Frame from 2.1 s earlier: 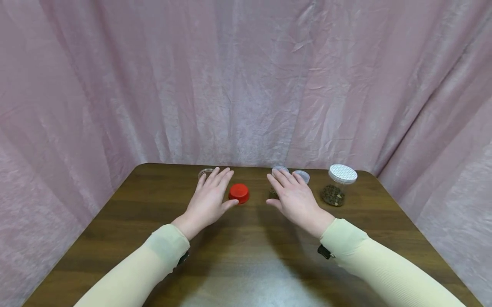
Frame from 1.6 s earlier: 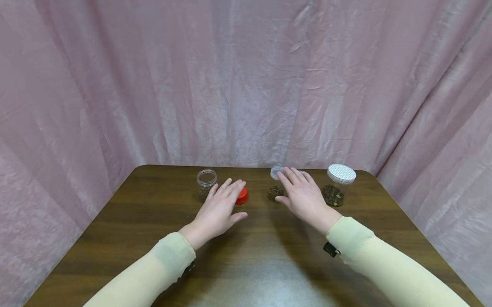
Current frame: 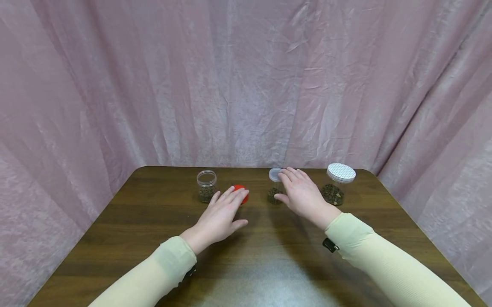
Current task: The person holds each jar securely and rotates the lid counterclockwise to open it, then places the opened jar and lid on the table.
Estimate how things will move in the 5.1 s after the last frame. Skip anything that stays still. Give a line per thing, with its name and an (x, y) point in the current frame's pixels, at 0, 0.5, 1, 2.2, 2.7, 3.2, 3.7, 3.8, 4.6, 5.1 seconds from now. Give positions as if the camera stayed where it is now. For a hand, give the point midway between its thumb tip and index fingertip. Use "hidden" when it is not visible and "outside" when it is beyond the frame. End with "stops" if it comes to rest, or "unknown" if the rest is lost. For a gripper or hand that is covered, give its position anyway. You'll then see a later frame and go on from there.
small clear jar of dried herbs: (274, 191) (274, 194) (274, 197) (275, 207) (273, 214) (270, 219) (266, 222) (265, 222) (256, 224) (256, 225)
translucent plastic jar lid: (276, 174) (276, 177) (276, 179) (276, 189) (273, 196) (270, 199) (266, 202) (265, 202) (256, 207) (256, 208)
left hand: (246, 206) (245, 207) (245, 209) (253, 213) (255, 214) (253, 218) (251, 218) (251, 216) (253, 219) (253, 219)
right hand: (275, 185) (275, 187) (276, 188) (276, 199) (273, 206) (270, 209) (267, 211) (266, 211) (257, 219) (258, 219)

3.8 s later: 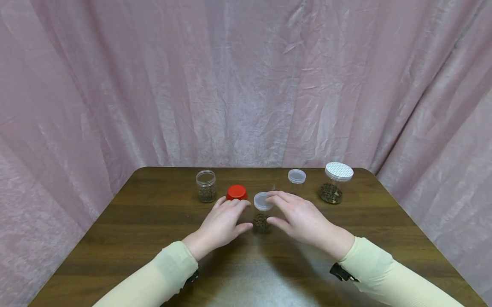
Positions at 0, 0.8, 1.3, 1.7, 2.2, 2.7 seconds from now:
small clear jar of dried herbs: (261, 219) (253, 223) (252, 223) (255, 223) stops
translucent plastic jar lid: (263, 200) (253, 206) (253, 206) (256, 205) (266, 205) (267, 206)
left hand: (249, 215) (251, 218) (252, 218) (252, 218) (257, 219) (258, 225)
right hand: (264, 210) (255, 217) (256, 218) (259, 216) (269, 211) (270, 212)

